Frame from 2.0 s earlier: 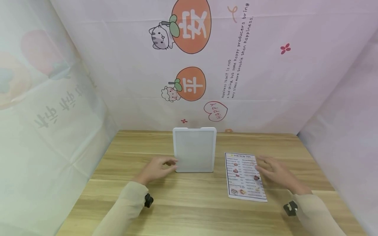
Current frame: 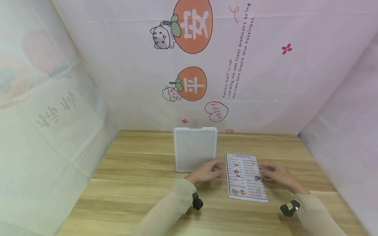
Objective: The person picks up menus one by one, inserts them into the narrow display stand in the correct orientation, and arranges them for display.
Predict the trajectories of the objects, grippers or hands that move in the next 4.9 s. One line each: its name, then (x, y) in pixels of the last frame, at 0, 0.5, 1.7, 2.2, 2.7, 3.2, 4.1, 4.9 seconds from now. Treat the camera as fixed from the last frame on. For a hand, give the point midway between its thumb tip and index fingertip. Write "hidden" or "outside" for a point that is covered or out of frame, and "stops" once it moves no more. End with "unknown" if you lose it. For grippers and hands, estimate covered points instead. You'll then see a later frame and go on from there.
printed dim sum menu sheet: (246, 176) (246, 176) (247, 177) (246, 177) (247, 178) (248, 172) (246, 163) (242, 153)
left hand: (228, 167) (234, 171) (236, 169) (237, 170) (237, 171) (236, 167) (233, 159) (228, 150)
right hand: (263, 168) (262, 172) (261, 173) (261, 174) (262, 174) (263, 170) (265, 164) (261, 151)

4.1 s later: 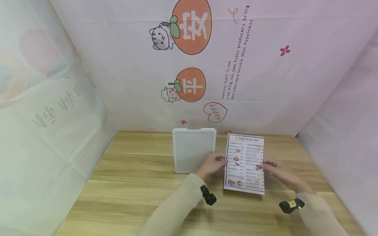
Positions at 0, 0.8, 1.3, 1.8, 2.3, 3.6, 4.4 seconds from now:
printed dim sum menu sheet: (245, 164) (240, 153) (236, 147) (230, 141) (222, 131) (207, 109) (202, 101)
left hand: (232, 160) (227, 151) (223, 144) (217, 138) (209, 129) (193, 109) (188, 101)
right hand: (263, 164) (260, 152) (257, 146) (251, 139) (243, 131) (228, 108) (224, 100)

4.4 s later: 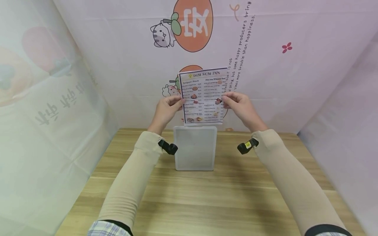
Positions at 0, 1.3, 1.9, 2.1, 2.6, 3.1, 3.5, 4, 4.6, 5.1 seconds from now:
printed dim sum menu sheet: (203, 99) (198, 99) (195, 102) (194, 102) (194, 105) (196, 110) (197, 113) (197, 116) (196, 119) (196, 123)
left hand: (189, 99) (184, 101) (181, 103) (180, 104) (181, 105) (181, 108) (183, 111) (183, 114) (182, 118) (182, 122)
right hand: (225, 97) (219, 98) (216, 101) (215, 102) (215, 105) (216, 109) (217, 113) (218, 116) (216, 120) (216, 123)

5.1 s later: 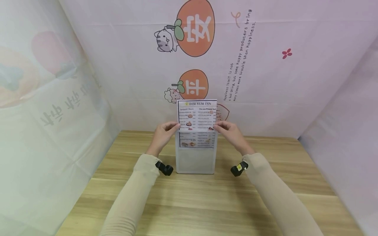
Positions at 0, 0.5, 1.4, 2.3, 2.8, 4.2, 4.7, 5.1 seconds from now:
printed dim sum menu sheet: (197, 125) (197, 127) (197, 128) (198, 130) (198, 131) (197, 135) stops

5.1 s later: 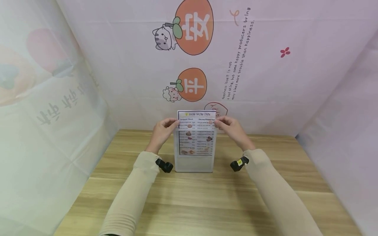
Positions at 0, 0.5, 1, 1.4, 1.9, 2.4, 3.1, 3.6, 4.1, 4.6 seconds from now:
printed dim sum menu sheet: (196, 134) (196, 136) (196, 138) (196, 139) (196, 140) (196, 140) (195, 141) (195, 143) stops

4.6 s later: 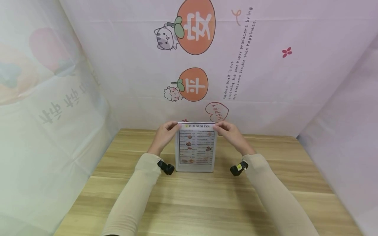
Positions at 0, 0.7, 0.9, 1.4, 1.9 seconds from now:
right hand: (218, 127) (216, 118) (215, 116) (215, 118) (214, 120)

